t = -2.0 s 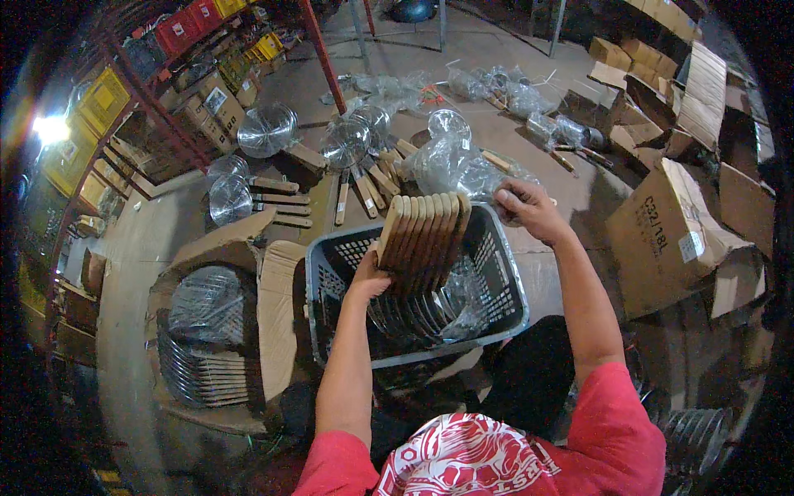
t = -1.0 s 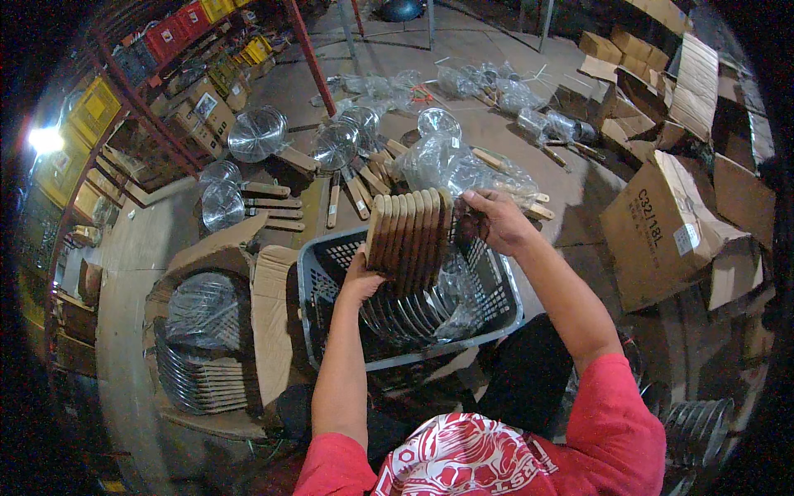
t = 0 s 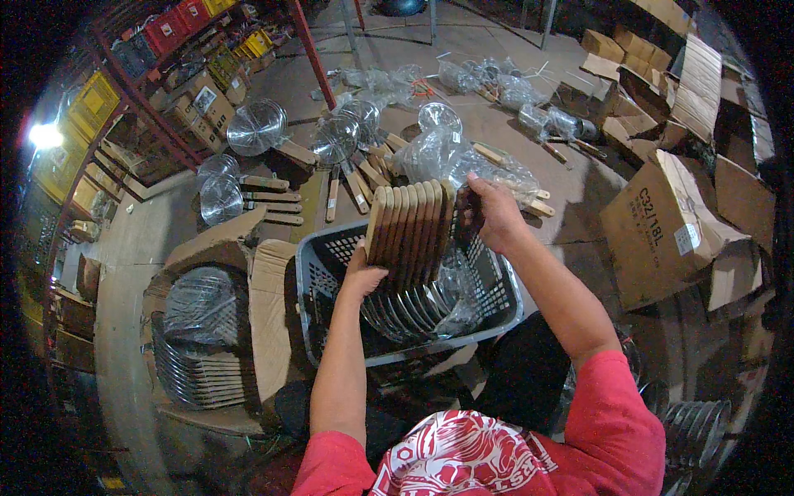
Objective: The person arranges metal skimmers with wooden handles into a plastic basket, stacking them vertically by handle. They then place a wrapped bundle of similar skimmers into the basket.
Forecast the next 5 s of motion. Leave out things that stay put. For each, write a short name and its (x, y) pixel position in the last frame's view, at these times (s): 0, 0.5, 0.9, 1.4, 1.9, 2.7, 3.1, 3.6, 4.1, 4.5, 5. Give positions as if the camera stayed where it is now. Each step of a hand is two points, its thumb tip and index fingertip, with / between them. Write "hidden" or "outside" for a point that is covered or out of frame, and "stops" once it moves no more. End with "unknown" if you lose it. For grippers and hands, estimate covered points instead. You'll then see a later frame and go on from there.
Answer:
stack of wooden-handled metal skimmers: (408, 255) (408, 255) (409, 258) (417, 257) (424, 255) (396, 272) (382, 274) (388, 274) (389, 273) (384, 271) (392, 274)
wooden-handled metal skimmer: hidden hidden hidden hidden hidden (439, 255) (467, 250) (450, 268) (455, 274) stops
wooden-handled metal skimmer: hidden hidden hidden hidden hidden hidden hidden hidden (413, 260) (430, 258) (438, 260)
left hand: (386, 267)/(380, 238) (388, 272)/(380, 238) (388, 276)/(382, 243) (393, 272)/(393, 234) (405, 270)/(401, 231) (413, 250)/(378, 204) (382, 244)/(351, 215) (395, 244)/(364, 213) (396, 242)/(364, 210) (392, 240)/(360, 213) (403, 243)/(372, 212)
right hand: (469, 174)/(463, 186) (466, 176)/(454, 186) (458, 174)/(458, 189) (473, 197)/(461, 179) (477, 211)/(470, 183) (434, 241)/(436, 215) (484, 194)/(490, 170) (459, 209)/(450, 213) (412, 256)/(400, 227) (425, 244)/(416, 225) (442, 245)/(432, 229)

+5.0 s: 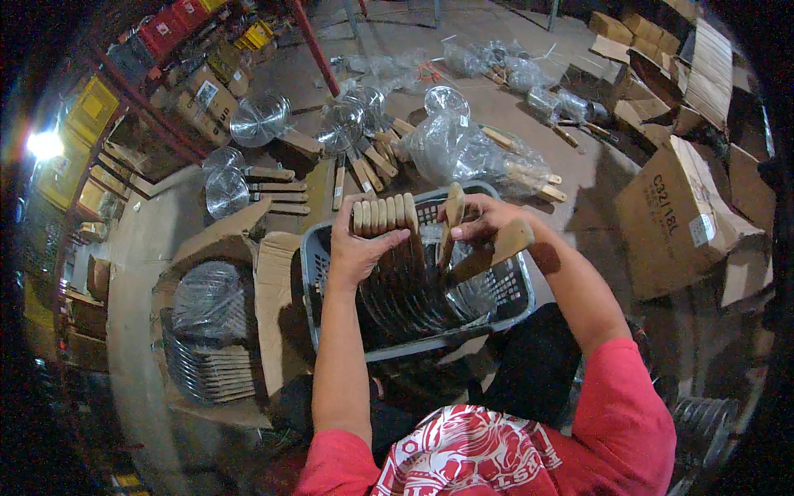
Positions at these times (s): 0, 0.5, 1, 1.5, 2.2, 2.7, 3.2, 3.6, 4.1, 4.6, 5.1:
stack of wooden-handled metal skimmers: (397, 267) (392, 272) (383, 258) (385, 259) (384, 254) (386, 255) (394, 256) (398, 254) (393, 254) (400, 256) (388, 256)
wooden-handled metal skimmer: (469, 268) (469, 268) (469, 268) (469, 268) (466, 270) (472, 235) (503, 205) (468, 206) stops
wooden-handled metal skimmer: (445, 252) (439, 252) (464, 232) (464, 234) (456, 258) (461, 225) (481, 194) (454, 185) stops
wooden-handled metal skimmer: hidden hidden hidden hidden hidden hidden hidden (418, 241) (436, 244) stops
left hand: (409, 234)/(375, 202) (404, 241)/(374, 211) (379, 227)/(347, 204) (380, 228)/(348, 205) (379, 226)/(346, 200) (382, 221)/(349, 199) (396, 220)/(361, 199) (407, 221)/(370, 195) (410, 217)/(376, 194) (415, 217)/(379, 197) (403, 221)/(372, 196)
right hand: (450, 235)/(439, 219) (457, 250)/(446, 228) (488, 220)/(475, 203) (477, 246)/(456, 217) (493, 317)/(468, 278) (499, 183)/(502, 150) (458, 234)/(446, 205) (418, 239)/(407, 199) (436, 222)/(429, 198) (441, 213)/(438, 200) (435, 221)/(425, 204)

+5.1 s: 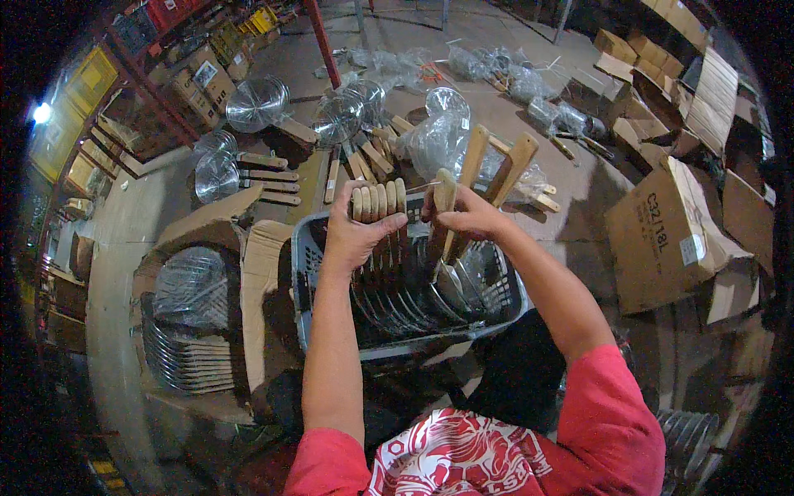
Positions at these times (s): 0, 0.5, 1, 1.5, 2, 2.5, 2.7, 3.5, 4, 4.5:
stack of wooden-handled metal skimmers: (387, 253) (396, 257) (397, 260) (396, 272) (391, 276) (383, 267) (387, 274) (374, 276) (344, 266) (362, 284)
wooden-handled metal skimmer: (442, 244) (438, 252) (434, 247) (426, 253) (428, 258) (450, 242) (454, 232) (437, 235) (507, 217) (439, 215)
left hand: (405, 218)/(374, 190) (410, 218)/(377, 193) (403, 212)/(368, 181) (403, 193)/(392, 190) (419, 221)/(405, 203) (398, 216)/(369, 209) (390, 218)/(379, 204) (353, 242)/(375, 208) (329, 234)/(310, 204) (383, 243)/(356, 204)
right hand: (436, 221)/(426, 203) (431, 209)/(430, 196) (426, 201)/(427, 190) (416, 225)/(401, 195) (398, 233)/(388, 204) (431, 211)/(436, 192) (447, 195)/(465, 159) (426, 189)/(430, 169) (462, 240)/(466, 225) (375, 271)/(365, 229)

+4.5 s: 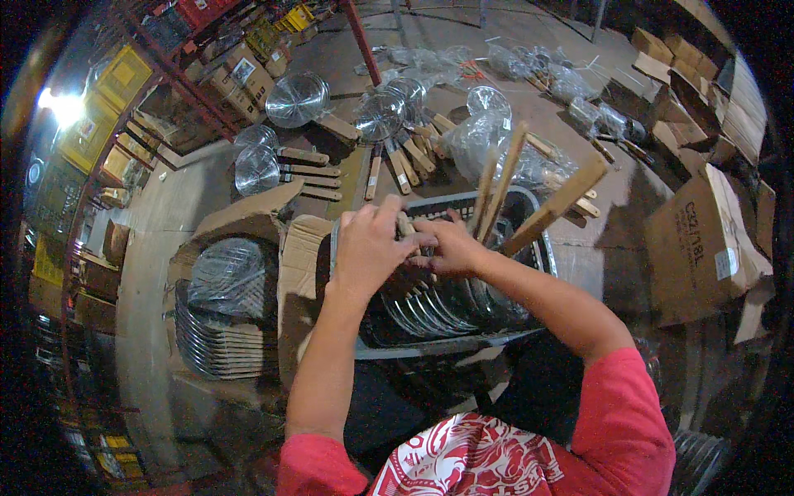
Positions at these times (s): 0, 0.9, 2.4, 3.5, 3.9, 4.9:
stack of wooden-handled metal skimmers: (399, 283) (397, 274) (419, 283) (382, 287) (387, 252) (393, 248)
wooden-handled metal skimmer: (422, 264) (475, 249) (430, 220) (446, 244) (455, 202) (455, 202)
left hand: (422, 243)/(396, 203) (415, 220)/(380, 215) (440, 203)/(429, 175) (412, 210)/(417, 201) (465, 222)/(473, 208) (478, 216)/(485, 199)
right hand: (413, 270)/(405, 228) (462, 222)/(464, 203) (426, 254)/(413, 242) (463, 195)/(473, 228) (461, 202)/(450, 219) (435, 240)/(427, 222)

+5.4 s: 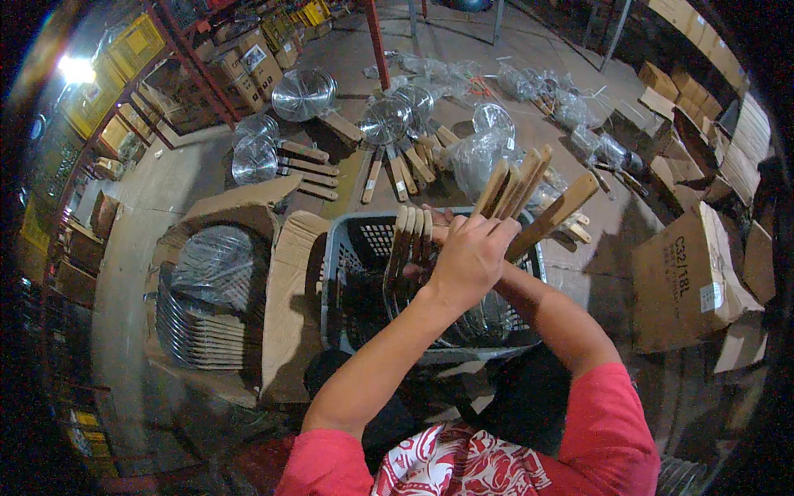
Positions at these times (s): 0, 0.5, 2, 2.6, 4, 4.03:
stack of wooden-handled metal skimmers: (407, 254) (407, 283) (392, 273) (392, 276) (405, 288) (406, 289)
wooden-handled metal skimmer: hidden (432, 262) (439, 264) (446, 267) (472, 245) (472, 246)
left hand: (504, 242)/(512, 231) (445, 223)/(429, 183) (430, 216)/(390, 211) (435, 214)/(396, 220) (441, 210)/(427, 206) (440, 211)/(427, 208)
right hand: (427, 262)/(418, 238) (420, 264)/(415, 237) (421, 251)/(425, 235) (440, 244)/(438, 236) (477, 209)/(520, 165) (479, 210)/(525, 161)

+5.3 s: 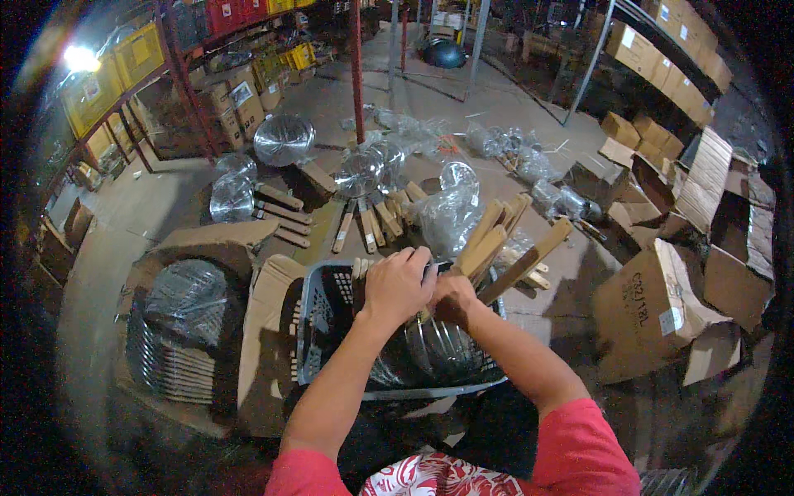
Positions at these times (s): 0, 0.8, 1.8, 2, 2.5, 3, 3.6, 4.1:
stack of wooden-handled metal skimmers: (370, 310) (376, 299) (387, 314) (388, 312) (379, 321) (375, 314) (376, 326) (349, 330)
left hand: (433, 268)/(422, 263) (461, 283)/(458, 273) (418, 276)/(406, 242) (415, 272)/(402, 242) (415, 265)/(406, 247) (416, 263)/(406, 243) (410, 273)/(393, 258) (386, 281)/(357, 270)
right hand: (431, 298)/(431, 290) (464, 283)/(457, 280) (403, 308)/(395, 292) (401, 305)/(394, 287) (400, 302)/(395, 278) (400, 295)/(397, 274) (394, 305)/(390, 284) (388, 308)/(384, 293)

